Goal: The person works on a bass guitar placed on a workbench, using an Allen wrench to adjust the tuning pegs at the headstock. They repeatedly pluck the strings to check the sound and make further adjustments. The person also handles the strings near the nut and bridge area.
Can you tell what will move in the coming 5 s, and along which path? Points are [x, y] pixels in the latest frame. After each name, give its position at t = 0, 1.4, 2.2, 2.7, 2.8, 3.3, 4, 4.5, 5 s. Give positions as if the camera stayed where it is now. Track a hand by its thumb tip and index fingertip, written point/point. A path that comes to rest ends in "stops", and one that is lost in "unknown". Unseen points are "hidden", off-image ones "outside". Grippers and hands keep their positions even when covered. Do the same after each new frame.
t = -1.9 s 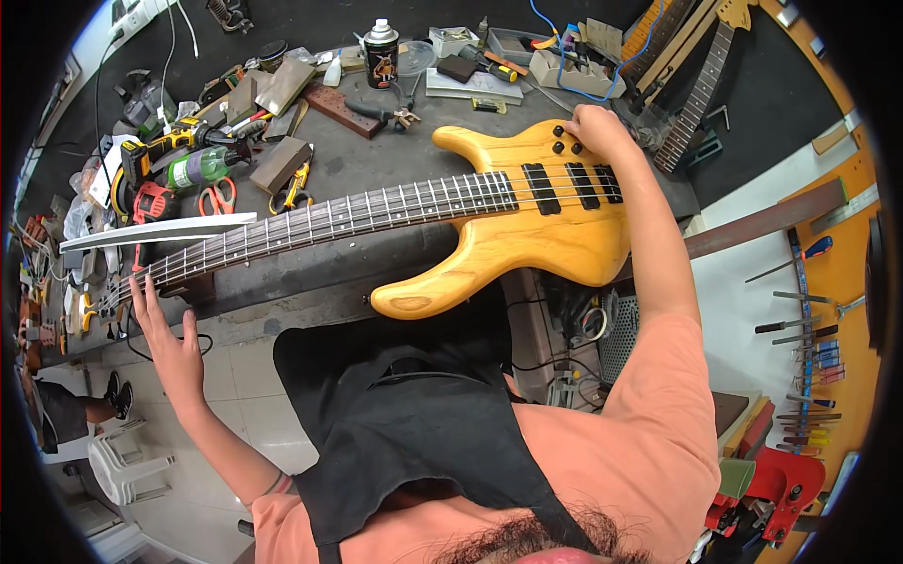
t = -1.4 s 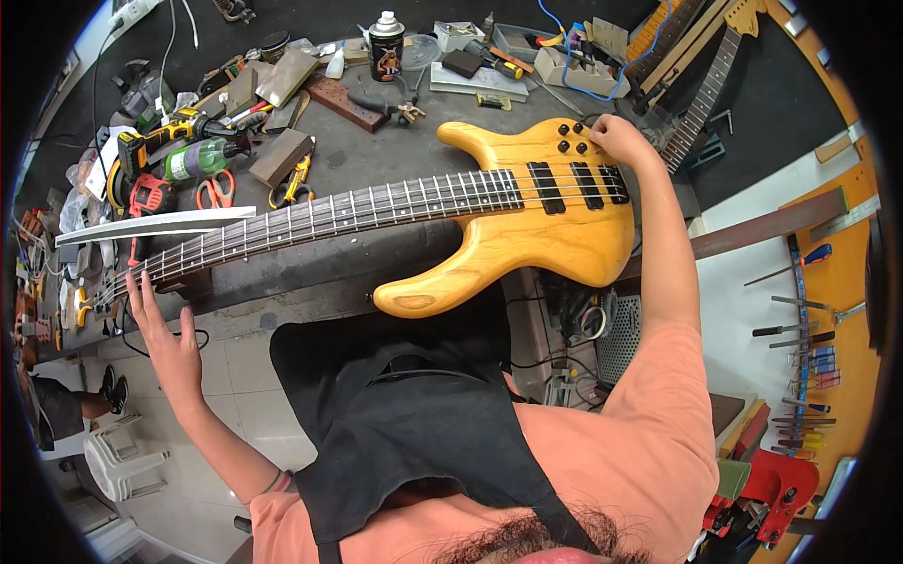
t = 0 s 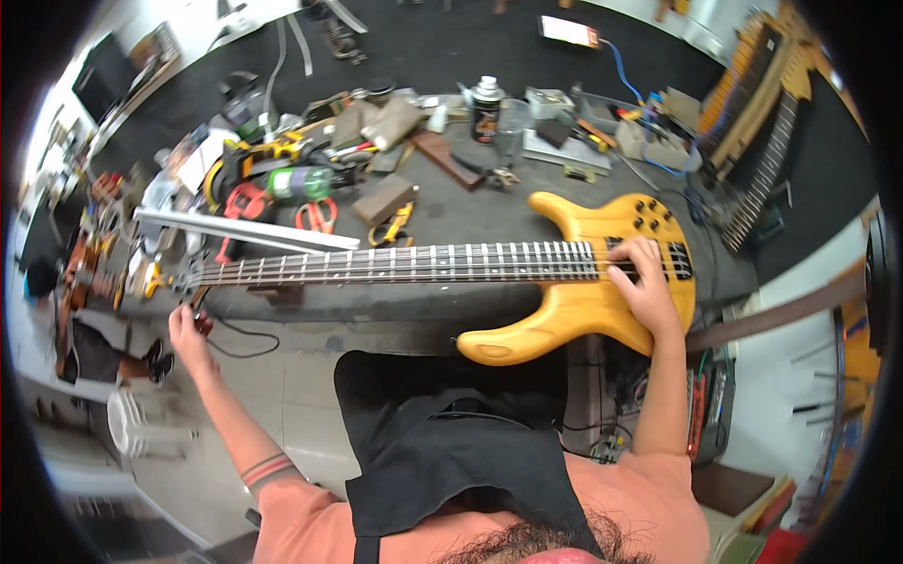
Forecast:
left hand: [183, 307]/[187, 303] [187, 302]/[200, 316] [177, 303]/[176, 309] [178, 298]/[179, 308] [177, 298]/[180, 308] [175, 295]/[179, 305] [178, 300]/[180, 303] [180, 305]/[179, 305] [176, 295]/[186, 297]
right hand: [615, 275]/[618, 259] [637, 293]/[647, 293] [633, 277]/[641, 277] [634, 277]/[641, 276] [635, 277]/[640, 276] [636, 275]/[642, 272] stops

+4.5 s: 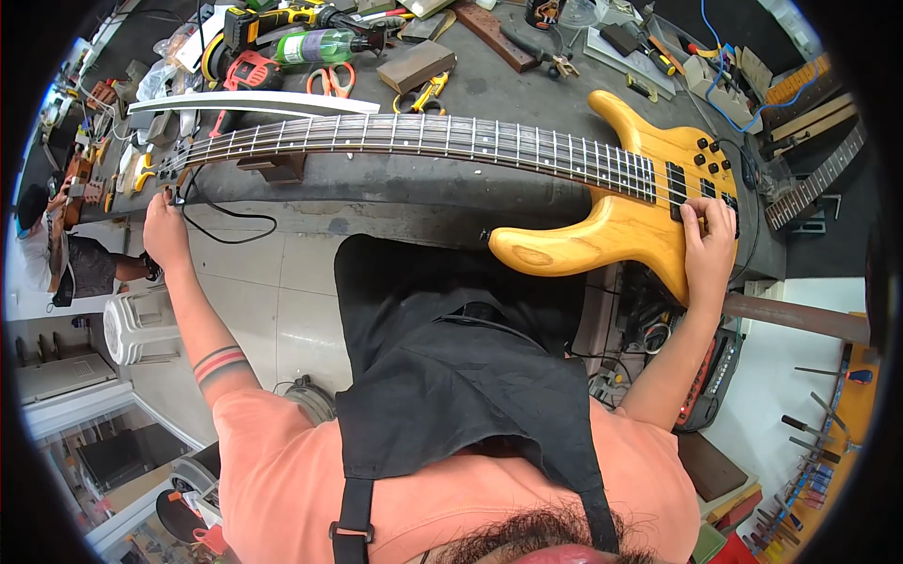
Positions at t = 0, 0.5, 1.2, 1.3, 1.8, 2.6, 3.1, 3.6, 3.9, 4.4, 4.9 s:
left hand: [166, 198]/[166, 198] [162, 188]/[174, 188] [160, 187]/[173, 199] [160, 187]/[172, 200] [163, 147]/[163, 146] [188, 139]/[177, 147] [188, 131]/[190, 136] [188, 144]/[178, 150] [185, 139]/[181, 140] [186, 137]/[191, 146] [178, 138]/[184, 147]
right hand: [688, 207]/[694, 209] [689, 207]/[695, 209] [690, 209]/[694, 206] [689, 208]/[694, 203] [692, 209]/[690, 191] [686, 205]/[690, 199] [686, 205]/[686, 190] [687, 207]/[691, 200] [689, 209]/[688, 184] [689, 209]/[690, 199] [687, 208]/[690, 191]

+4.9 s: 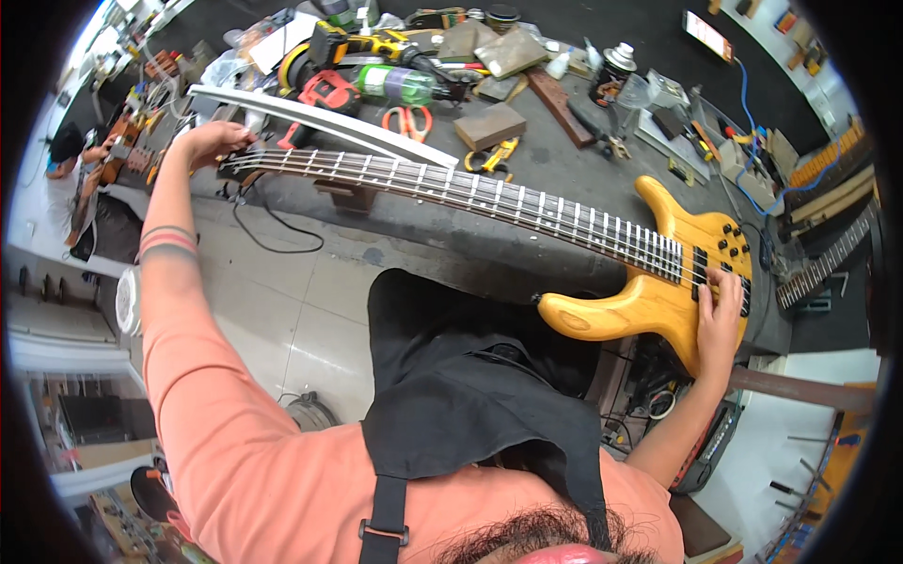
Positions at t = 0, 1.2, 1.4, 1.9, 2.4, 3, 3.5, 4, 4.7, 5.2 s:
left hand: [248, 133]/[251, 143] [248, 135]/[247, 148] [257, 139]/[242, 147] [262, 134]/[255, 139] [261, 136]/[250, 145] [257, 143]/[243, 136] [258, 136]/[251, 140] [253, 130]/[258, 141] [263, 133]/[255, 143] [280, 133]/[278, 135]

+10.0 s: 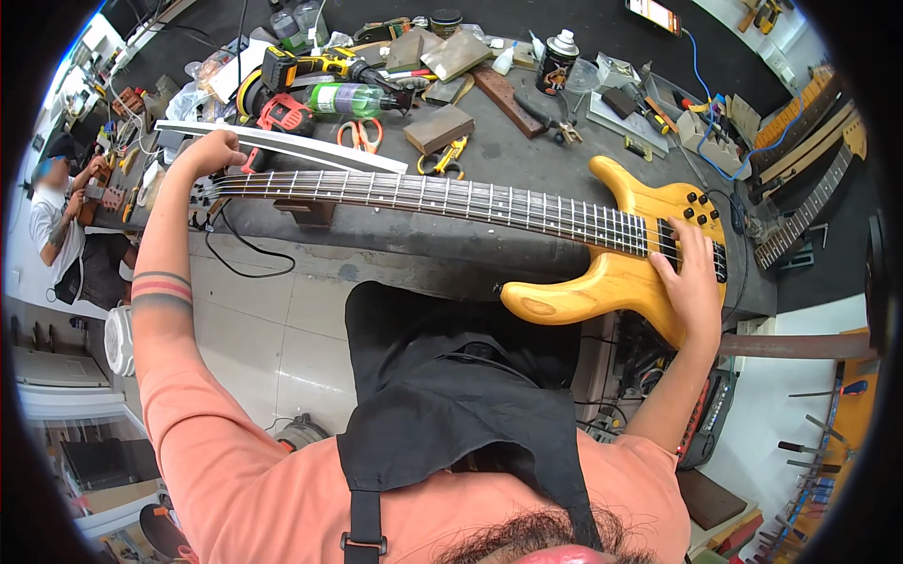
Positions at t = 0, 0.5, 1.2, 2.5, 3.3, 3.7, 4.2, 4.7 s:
left hand: [241, 162]/[233, 160] [236, 148]/[232, 166] [272, 188]/[268, 179] [364, 189]/[317, 153] [341, 182]/[291, 155] [344, 185]/[294, 146] [352, 209]/[322, 160] [360, 205]/[351, 172]
right hand: [658, 258]/[675, 222] [661, 259]/[676, 223] [629, 285]/[633, 252] [642, 266]/[643, 243] [642, 266]/[645, 245] [643, 266]/[644, 245] [631, 224]/[636, 208] [640, 237]/[647, 236]

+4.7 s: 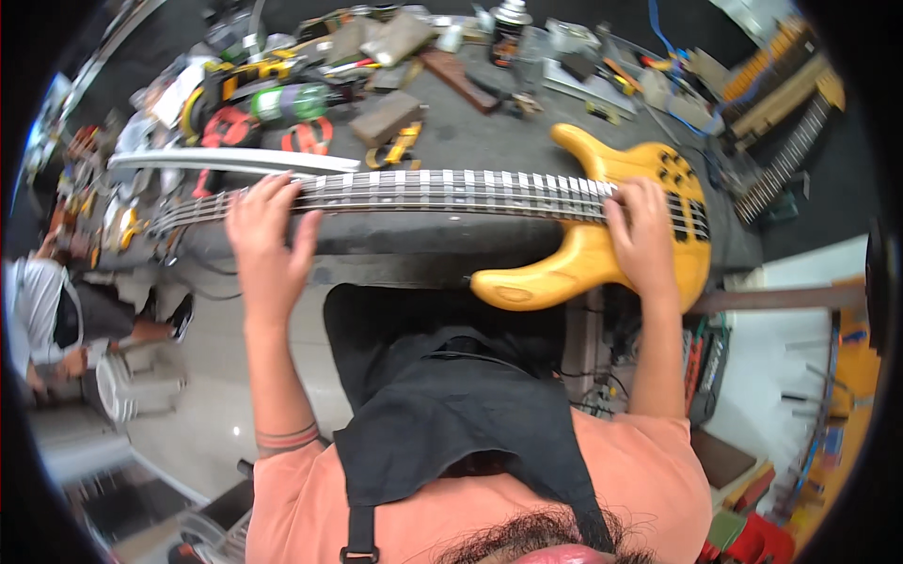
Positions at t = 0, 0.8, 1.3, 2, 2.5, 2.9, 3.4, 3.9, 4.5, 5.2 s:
natural wood bass guitar: [578, 204] [578, 203] [580, 202] [578, 201] [582, 204] [587, 208] [593, 209] [589, 210] [597, 209] [582, 207]
left hand: [310, 214]/[295, 181] [390, 240]/[380, 189] [394, 233]/[387, 175] [394, 231]/[391, 180] [380, 219]/[386, 181] [373, 216]/[381, 182] [369, 212]/[372, 180] [364, 210]/[367, 180] [381, 215]/[375, 180] [390, 220]/[384, 184]
right hand: [612, 203]/[619, 200] [622, 208]/[629, 199] [640, 202]/[645, 193] [627, 198]/[638, 200] [656, 194]/[650, 194] [615, 190]/[628, 192] [624, 204]/[637, 207] [610, 196]/[626, 191] [640, 210]/[643, 219] [619, 190]/[633, 193]

